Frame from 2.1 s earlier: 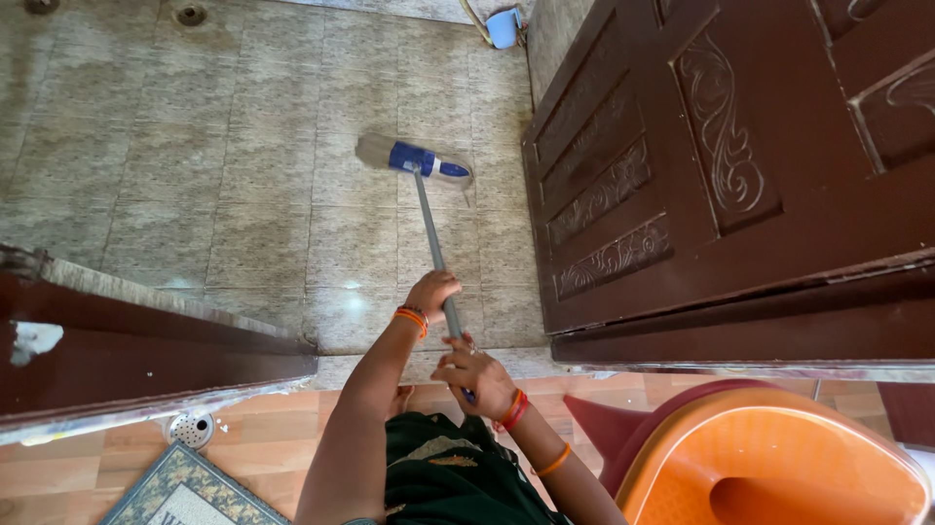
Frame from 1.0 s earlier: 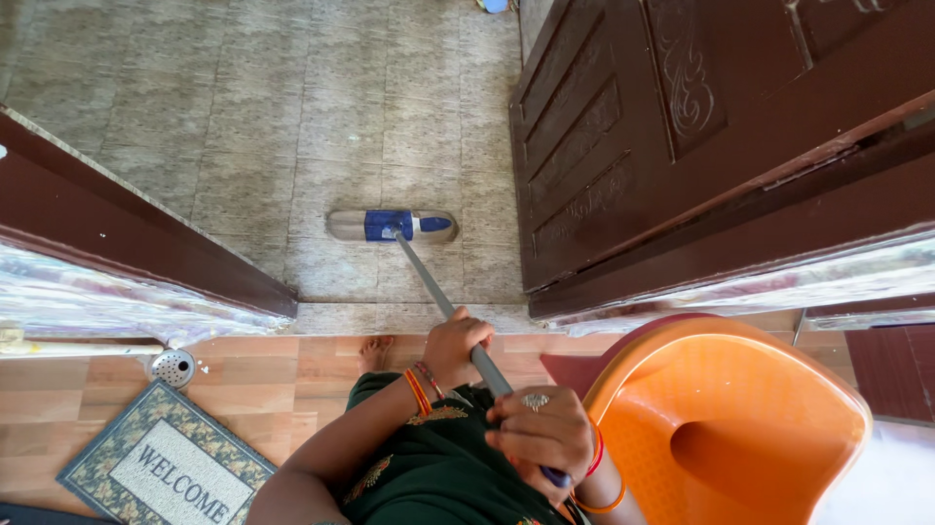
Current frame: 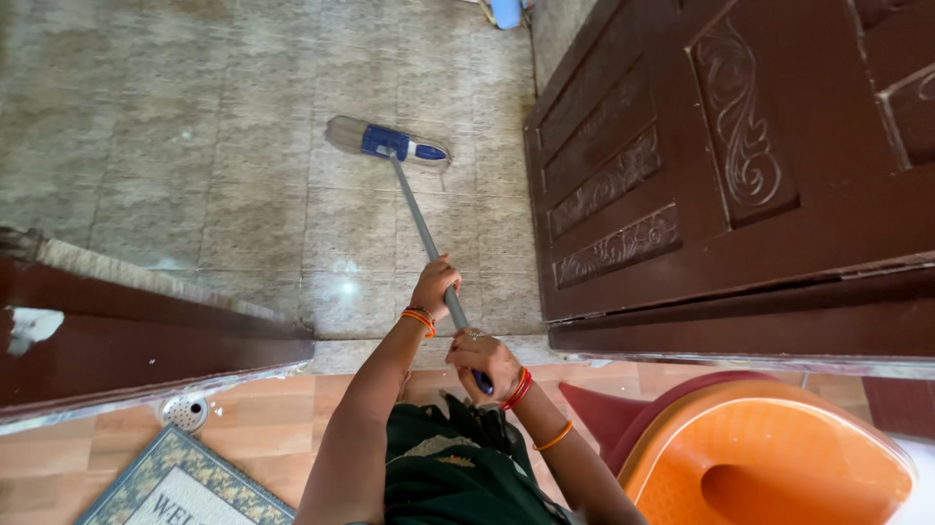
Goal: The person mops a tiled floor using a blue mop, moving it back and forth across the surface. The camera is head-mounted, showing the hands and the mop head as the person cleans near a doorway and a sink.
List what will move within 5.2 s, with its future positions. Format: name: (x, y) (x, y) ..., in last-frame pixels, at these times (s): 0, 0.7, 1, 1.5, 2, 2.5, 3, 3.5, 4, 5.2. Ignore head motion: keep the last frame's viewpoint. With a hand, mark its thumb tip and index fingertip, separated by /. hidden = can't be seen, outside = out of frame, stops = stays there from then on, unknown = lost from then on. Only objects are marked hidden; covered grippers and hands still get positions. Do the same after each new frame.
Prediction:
blue flat mop with grey handle: (416, 214) (531, 323) (555, 308) (515, 181) (488, 131) (485, 159) (484, 146) (482, 129) (480, 293) (457, 237)
left hand: (454, 284)/(457, 284) (570, 380)/(570, 374) (580, 374)/(590, 363) (528, 260)/(534, 255) (489, 232)/(499, 223) (509, 257)/(503, 258) (507, 236)/(502, 239) (478, 230)/(485, 222) (504, 355)/(504, 353) (490, 324)/(492, 295)
right hand: (465, 367)/(450, 363) outside outside/(628, 507) (543, 307)/(531, 300) (487, 261)/(489, 254) (526, 250)/(523, 253) (518, 249)/(511, 243) (460, 262)/(463, 255) (526, 475)/(533, 464) (493, 358)/(490, 349)

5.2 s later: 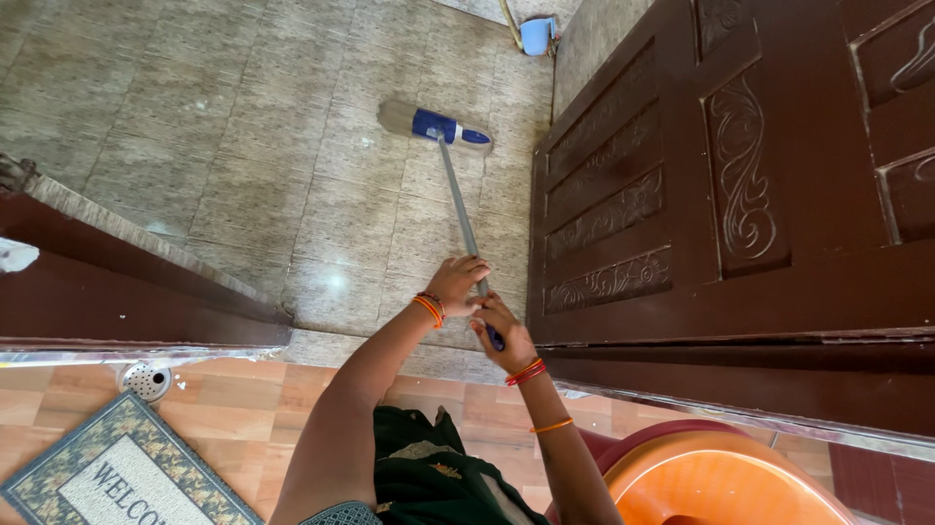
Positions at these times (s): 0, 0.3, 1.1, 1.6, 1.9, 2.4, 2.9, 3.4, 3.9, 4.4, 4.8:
blue flat mop with grey handle: (459, 201) (456, 225) (488, 467) (456, 259) (449, 192) (451, 267) (484, 473) (449, 289) (427, 197) (444, 329) (472, 460)
left hand: (477, 301)/(484, 272) (482, 342)/(482, 337) outside (510, 348)/(487, 353) (463, 307)/(472, 303) (504, 371)/(502, 365) outside (510, 383)/(498, 378) (437, 313)/(452, 304) (497, 424)/(492, 418) outside/(528, 521)
right hand: (476, 326)/(475, 317) (466, 376)/(469, 366) outside (490, 399)/(476, 390) (472, 364)/(463, 349) (473, 431)/(480, 395) outside (481, 427)/(471, 419) (457, 376)/(448, 354) (498, 507)/(510, 514) outside

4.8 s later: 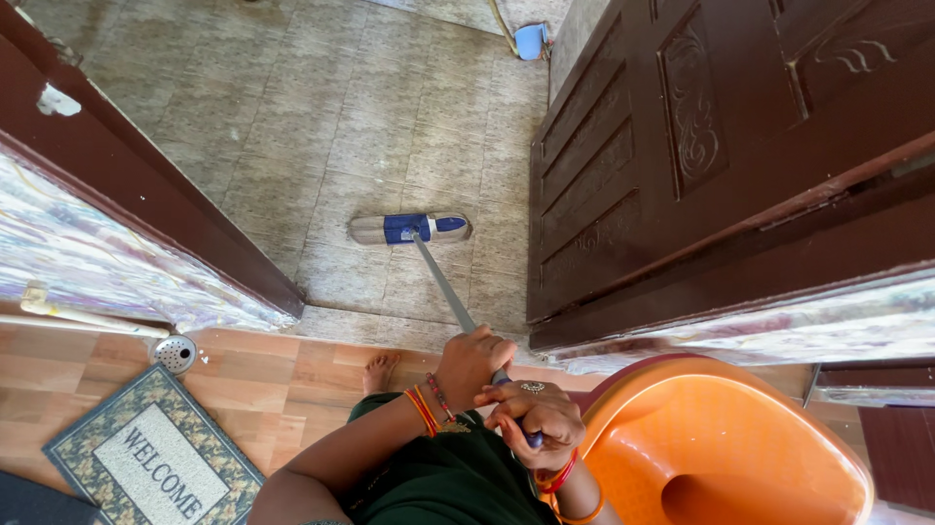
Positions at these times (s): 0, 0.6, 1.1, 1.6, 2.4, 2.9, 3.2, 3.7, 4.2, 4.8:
blue flat mop with grey handle: (446, 289) (418, 175) (411, 163) (435, 259) (432, 155) (421, 134) (425, 182) (436, 259) (426, 175) (430, 126)
left hand: (512, 369)/(503, 364) (453, 271)/(451, 263) (440, 285)/(447, 280) (517, 373)/(519, 351) (493, 261)/(488, 247) (442, 241)/(452, 236) (480, 289)/(470, 295) (520, 385)/(524, 368) (486, 266)/(487, 261) (474, 209)/(474, 206)
right hand: (499, 410)/(528, 430) (433, 299)/(448, 300) (442, 339)/(446, 330) (499, 394)/(526, 411) (457, 260)/(477, 272) (449, 291)/(451, 278) (466, 322)/(472, 321) (503, 406)/(488, 406) (459, 274)/(460, 295) (448, 207)/(449, 217)

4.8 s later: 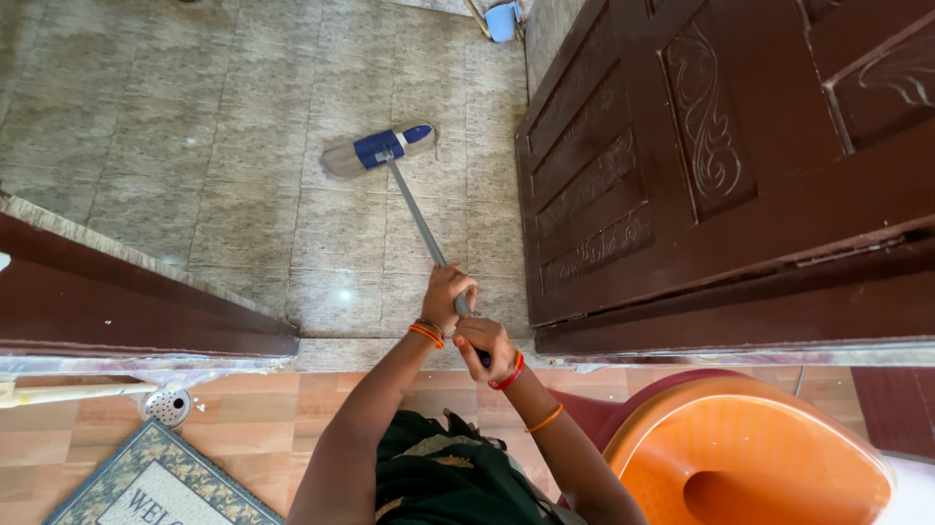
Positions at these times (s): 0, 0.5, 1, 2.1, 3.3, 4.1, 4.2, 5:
blue flat mop with grey handle: (418, 216) (489, 359) (510, 359) (469, 228) (457, 229) (454, 324) (468, 394) (443, 355)
left hand: (472, 290)/(472, 287) (548, 440)/(551, 437) (562, 455)/(564, 452) (495, 341)/(499, 342) (482, 338)/(483, 331) (501, 431)/(500, 417) (531, 472)/(526, 463) (503, 411)/(490, 419)
right hand: (460, 336)/(461, 346) outside outside (489, 414)/(490, 410) (479, 378)/(479, 380) (506, 524)/(521, 524) outside (496, 518)/(511, 519)

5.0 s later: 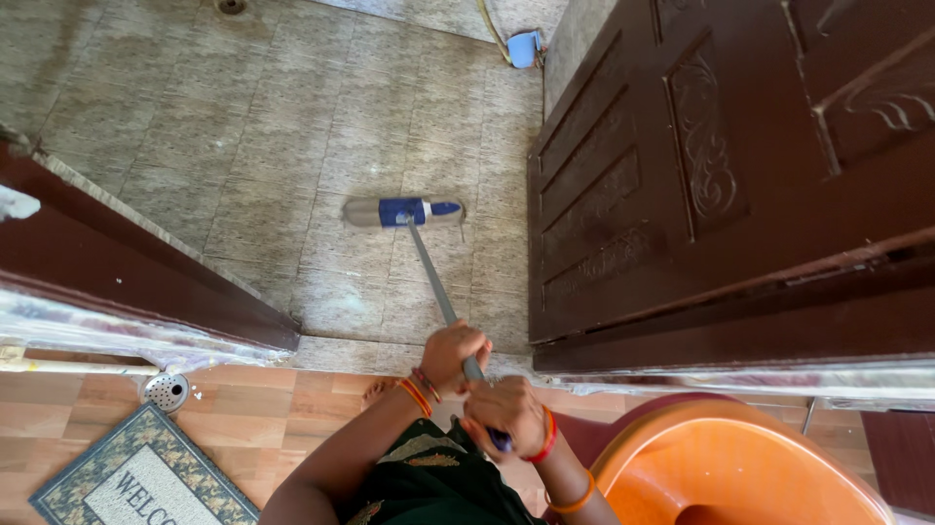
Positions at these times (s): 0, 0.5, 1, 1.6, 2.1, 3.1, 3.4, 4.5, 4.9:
blue flat mop with grey handle: (434, 277) (421, 192) (432, 260) (429, 378) (385, 205) (416, 282) (442, 386) (357, 199) (381, 292)
left hand: (488, 346)/(476, 352) (446, 297)/(452, 285) (485, 367)/(480, 362) (497, 452)/(492, 448) (427, 315)/(421, 304) (478, 396)/(471, 383) (513, 465)/(507, 456) (399, 307)/(398, 292) (455, 391)/(447, 385)
right hand: (466, 418)/(480, 422) (437, 336)/(440, 332) (477, 428)/(484, 427) outside (405, 352)/(410, 351) (471, 453)/(476, 459) outside (382, 335)/(396, 334) (443, 449)/(454, 454)

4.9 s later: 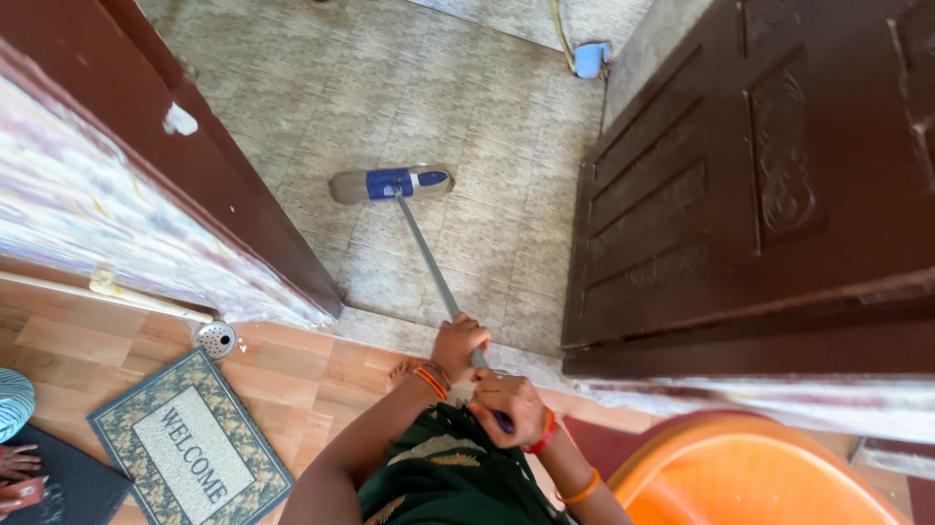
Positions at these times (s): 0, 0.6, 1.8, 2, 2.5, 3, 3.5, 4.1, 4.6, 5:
blue flat mop with grey handle: (425, 251) (521, 370) (496, 171) (506, 197) (538, 344) (540, 326) (530, 177) (516, 202) (520, 307) (508, 284)
left hand: (488, 356)/(481, 349) (583, 477)/(578, 460) (486, 283)/(498, 267) (505, 298)/(511, 292) (582, 413)/(574, 414) (585, 404)/(574, 407) (531, 260)/(538, 236) (540, 309)/(544, 285) (587, 441)/(598, 428) (561, 401)/(576, 375)
right hand: (476, 403)/(487, 409) outside (468, 313)/(475, 313) (484, 345)/(496, 347) (564, 500)/(577, 506) (569, 491)/(581, 496) (534, 275)/(541, 276) (490, 304)/(488, 287) (536, 347)/(528, 360) (486, 342)/(495, 346)

